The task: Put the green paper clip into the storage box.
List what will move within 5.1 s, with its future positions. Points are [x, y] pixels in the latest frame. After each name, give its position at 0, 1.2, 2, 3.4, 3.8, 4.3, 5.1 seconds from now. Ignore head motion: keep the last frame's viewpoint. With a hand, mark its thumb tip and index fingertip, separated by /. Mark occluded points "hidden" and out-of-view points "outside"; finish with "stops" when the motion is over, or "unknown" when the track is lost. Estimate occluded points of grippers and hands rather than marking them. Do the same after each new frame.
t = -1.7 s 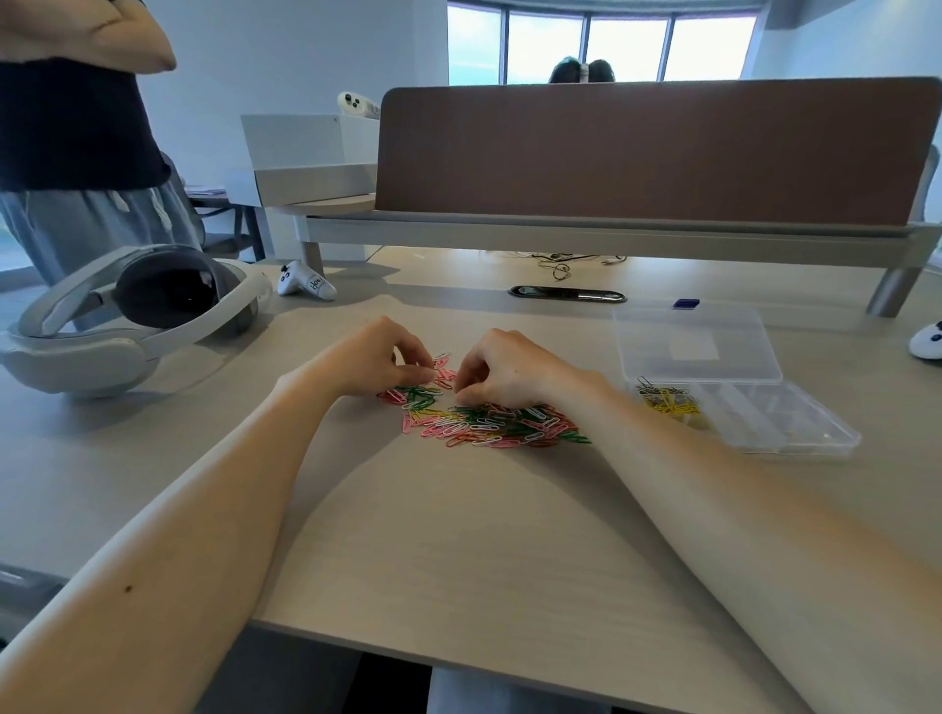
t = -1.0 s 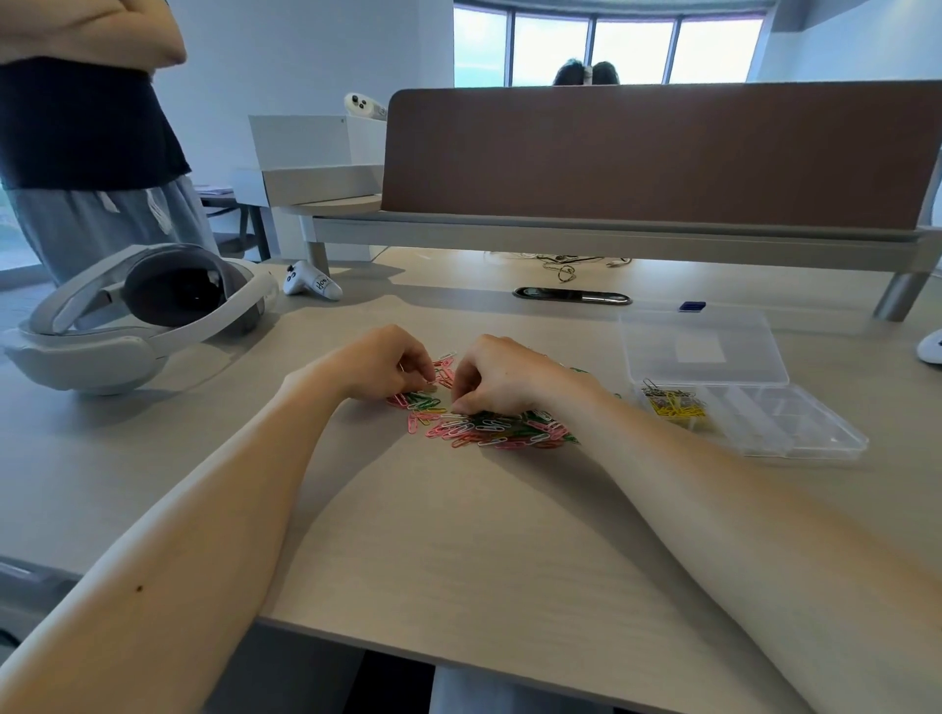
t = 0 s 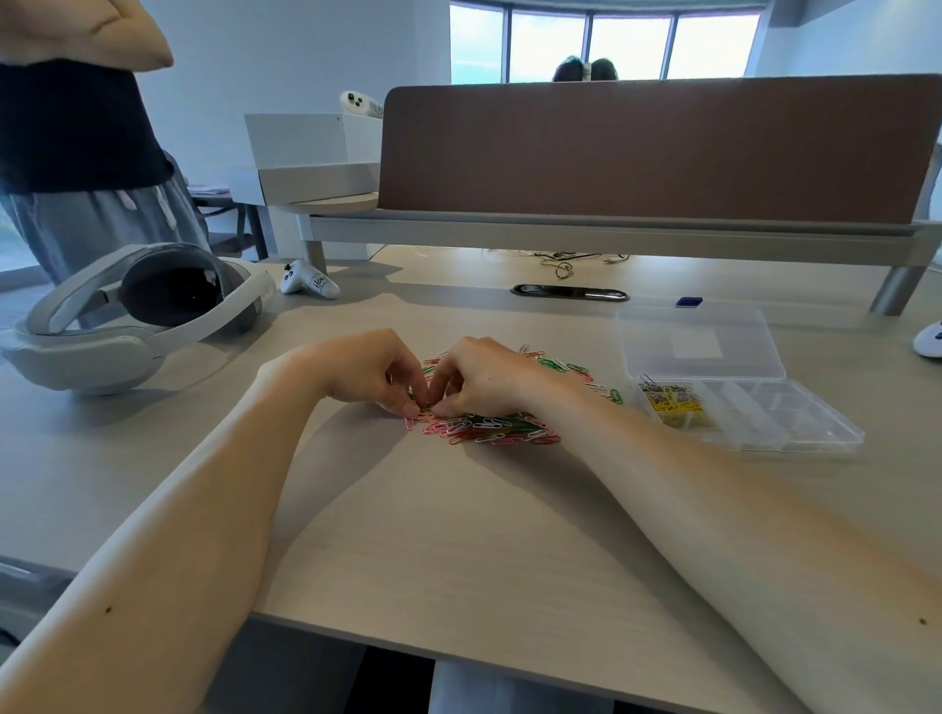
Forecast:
yellow paper clip: [428, 409] [465, 382] [480, 364] [671, 399] [659, 402] [672, 413] hidden
silver paper clip: hidden [453, 380] [468, 360] [657, 388] hidden hidden hidden
left hand: [416, 414]/[428, 409] [443, 390]/[455, 378] [463, 364]/[467, 353] [642, 380]/[658, 375] [610, 371]/[617, 368] [576, 364]/[580, 362] [466, 409]/[464, 405]
right hand: [430, 409]/[426, 400] [472, 389]/[468, 388] [483, 377]/[483, 367] [677, 396]/[664, 397] [658, 397]/[677, 400] [672, 407]/[677, 404] [503, 410]/[507, 409]

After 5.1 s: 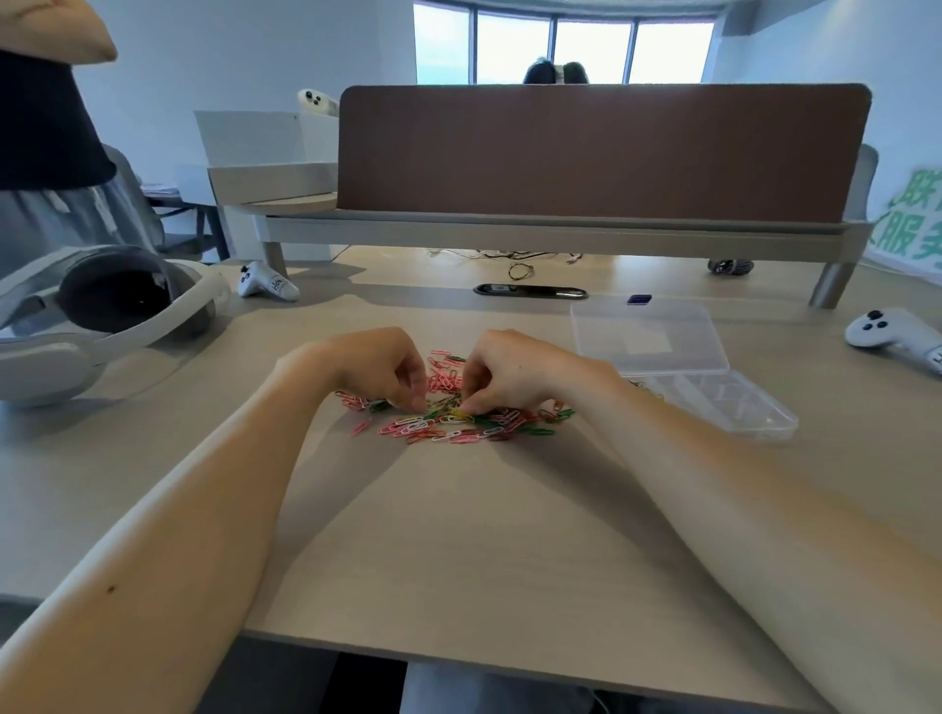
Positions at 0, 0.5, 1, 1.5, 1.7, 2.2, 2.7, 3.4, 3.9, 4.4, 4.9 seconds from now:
yellow paper clip: [461, 414] [473, 398] [457, 415] [439, 403] [436, 412] [451, 405] [459, 401] [468, 407] [470, 405] [458, 402] [460, 402]
left hand: [423, 409]/[421, 405] [421, 401]/[425, 398] [410, 400]/[430, 392] [403, 417]/[407, 412] [393, 410]/[401, 406] [397, 407]/[402, 402] [409, 413]/[409, 414] [436, 394]/[448, 386] [445, 392]/[451, 386] [432, 377]/[437, 372] [430, 372]/[434, 366]
right hand: [459, 408]/[464, 408] [470, 394]/[466, 391] [458, 415]/[462, 414] [440, 399]/[434, 399] [436, 408]/[436, 405] [450, 404]/[448, 399] [456, 400]/[454, 395] stops

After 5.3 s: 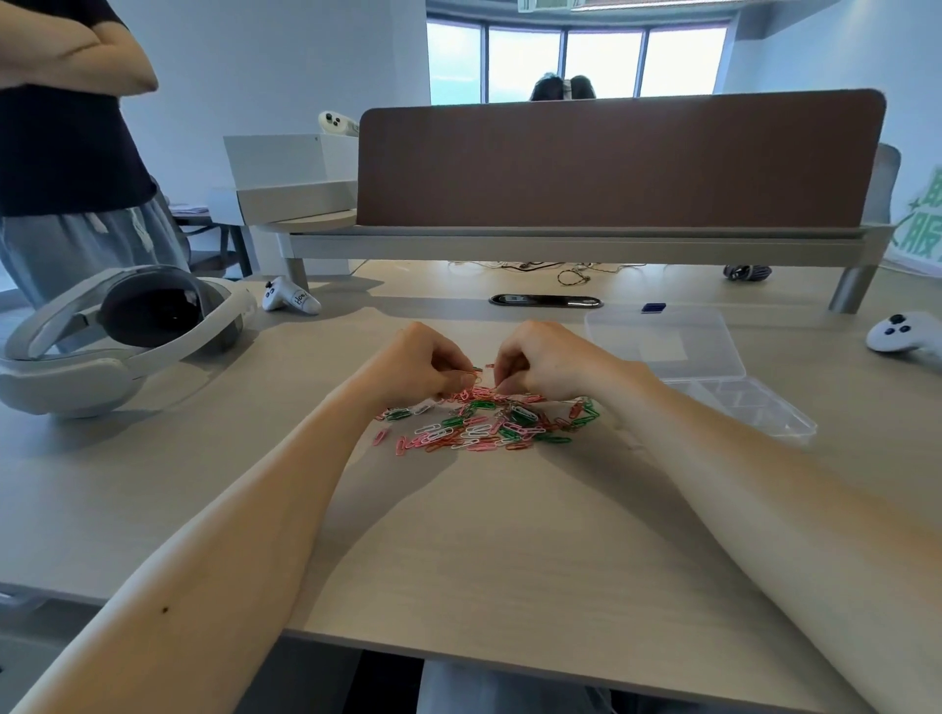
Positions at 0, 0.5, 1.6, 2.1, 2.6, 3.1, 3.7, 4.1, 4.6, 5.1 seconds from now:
yellow paper clip: [496, 389] [641, 387] [655, 396] [658, 411] hidden hidden hidden hidden hidden hidden
silver paper clip: [478, 372] [619, 384] [645, 400] hidden hidden hidden hidden hidden hidden hidden
left hand: [471, 380]/[472, 374] [613, 379]/[617, 374] [638, 396]/[646, 390] [621, 385]/[628, 383] [635, 430]/[647, 421] [607, 382]/[616, 379] [566, 356]/[583, 359] [513, 402]/[514, 399] [435, 432]/[439, 428] [424, 408]/[421, 412]
right hand: [498, 389]/[492, 387] [640, 386]/[640, 384] [663, 391]/[650, 390] [654, 405]/[658, 406] [655, 446]/[663, 445] [675, 394]/[674, 390] [643, 403]/[643, 405] [531, 403]/[534, 394] [513, 401]/[515, 399] [491, 404]/[481, 402]

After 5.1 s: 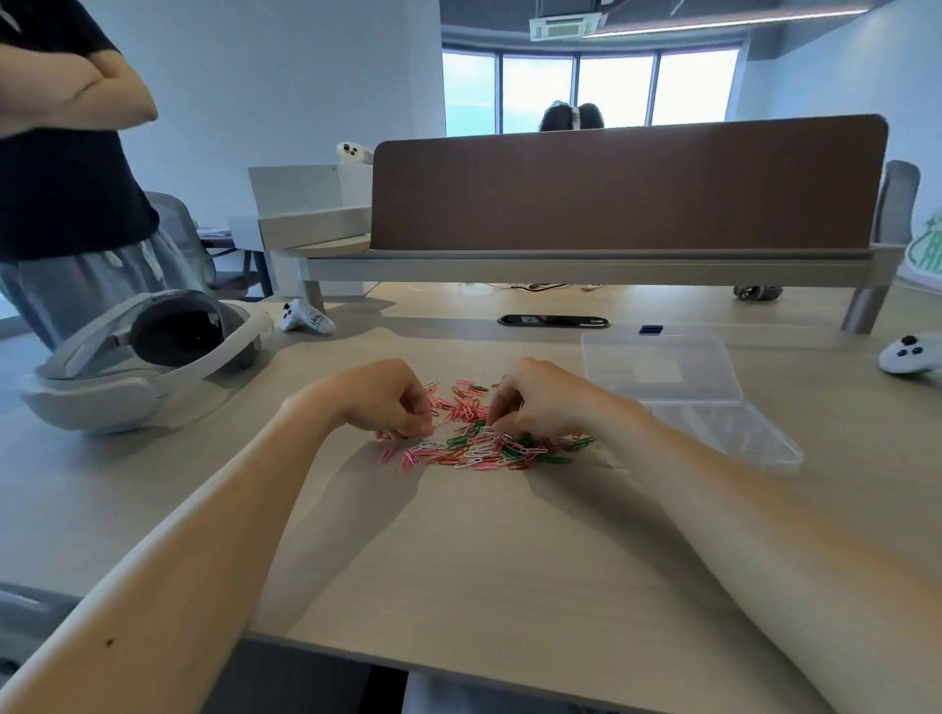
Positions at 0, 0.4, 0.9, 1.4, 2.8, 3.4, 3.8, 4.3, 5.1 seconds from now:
white paper clip: hidden hidden [475, 455] [466, 456] [653, 445] hidden hidden hidden hidden
left hand: [428, 428]/[426, 432] [437, 443]/[438, 437] [429, 445]/[436, 441] [429, 443]/[436, 440] [635, 434]/[641, 425] [567, 402]/[572, 400] [480, 460]/[482, 453] [464, 427]/[476, 437] [504, 435]/[509, 429]
right hand: [493, 424]/[483, 422] [475, 449]/[477, 440] [477, 451]/[478, 450] [473, 451]/[478, 448] [663, 446]/[653, 435] [642, 421]/[636, 412] [535, 441]/[530, 434] [504, 451]/[505, 452] [526, 450]/[527, 444]

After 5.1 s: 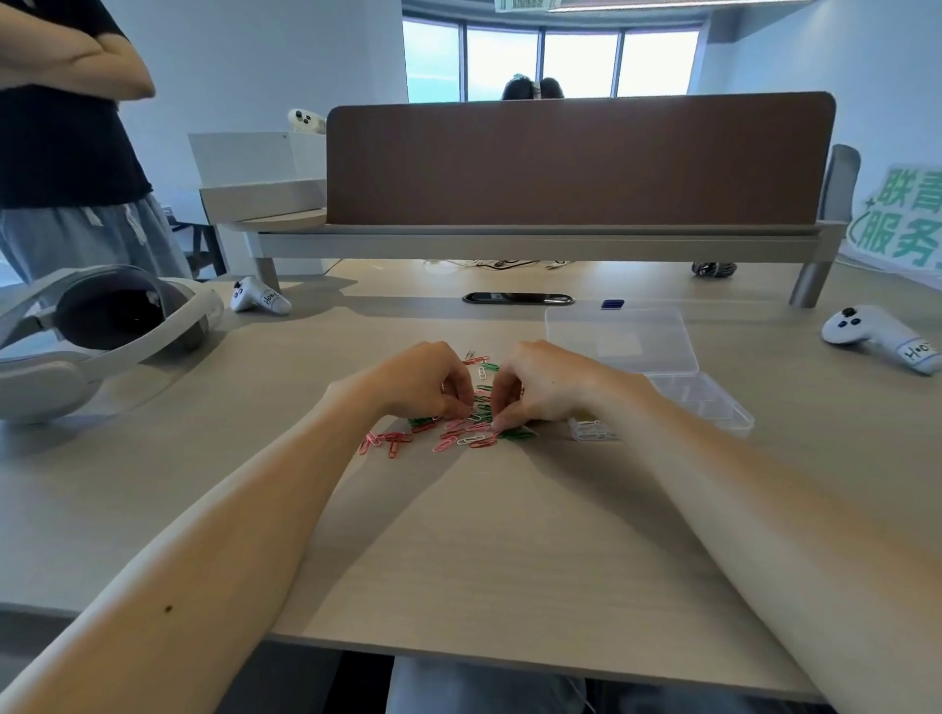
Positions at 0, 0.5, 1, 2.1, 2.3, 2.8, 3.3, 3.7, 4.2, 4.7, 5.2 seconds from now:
white paper clip: hidden hidden [464, 441] [604, 400] hidden hidden hidden hidden hidden hidden hidden
left hand: [467, 412]/[472, 406] [459, 397]/[463, 397] [457, 398]/[464, 395] [602, 395]/[603, 390] [514, 366]/[514, 364] [407, 398]/[400, 391] [406, 403]/[401, 402] [465, 366]/[474, 360] [479, 373]/[491, 368] [485, 378]/[487, 374] [478, 380]/[481, 376]
right hand: [490, 426]/[491, 420] [488, 413]/[483, 407] [465, 439]/[470, 441] [603, 393]/[593, 392] [570, 379]/[564, 378] [526, 390]/[522, 382] [535, 398]/[539, 395] [535, 385]/[535, 385] [537, 365]/[524, 367] [522, 375]/[507, 362] [520, 393]/[515, 388]

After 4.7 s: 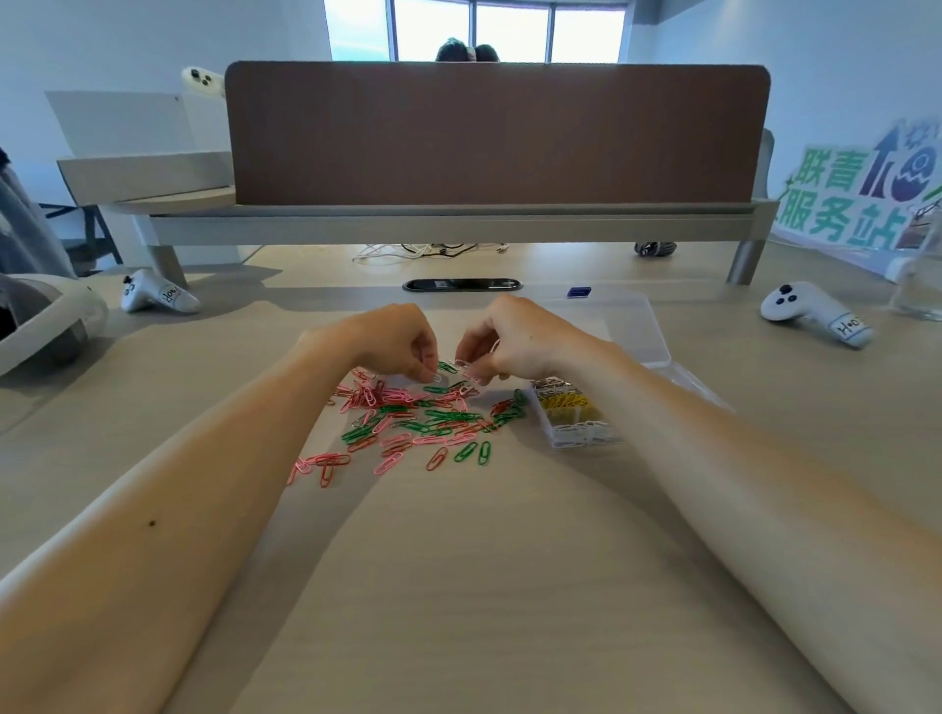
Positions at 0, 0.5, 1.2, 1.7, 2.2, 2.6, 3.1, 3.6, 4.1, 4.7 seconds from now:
white paper clip: hidden hidden [430, 358] [454, 362] [462, 351] [578, 387] [581, 418] hidden hidden hidden
white paper clip: hidden [472, 395] [477, 374] [492, 348] [523, 346] [604, 400] [607, 414] hidden hidden hidden
left hand: [432, 377]/[434, 373] [424, 381]/[427, 376] [428, 352]/[427, 353] [448, 360]/[452, 357] [452, 349]/[453, 355] [574, 385]/[574, 389] [588, 411]/[598, 403] [446, 339]/[452, 335] [420, 363]/[421, 358] [314, 342]/[319, 340]
right hand: [473, 374]/[456, 360] [472, 395]/[466, 389] [476, 373]/[476, 371] [492, 351]/[490, 350] [527, 347]/[526, 349] [611, 405]/[609, 401] [613, 411]/[595, 401] [543, 350]/[540, 352] [449, 361]/[443, 356] [411, 378]/[406, 370]

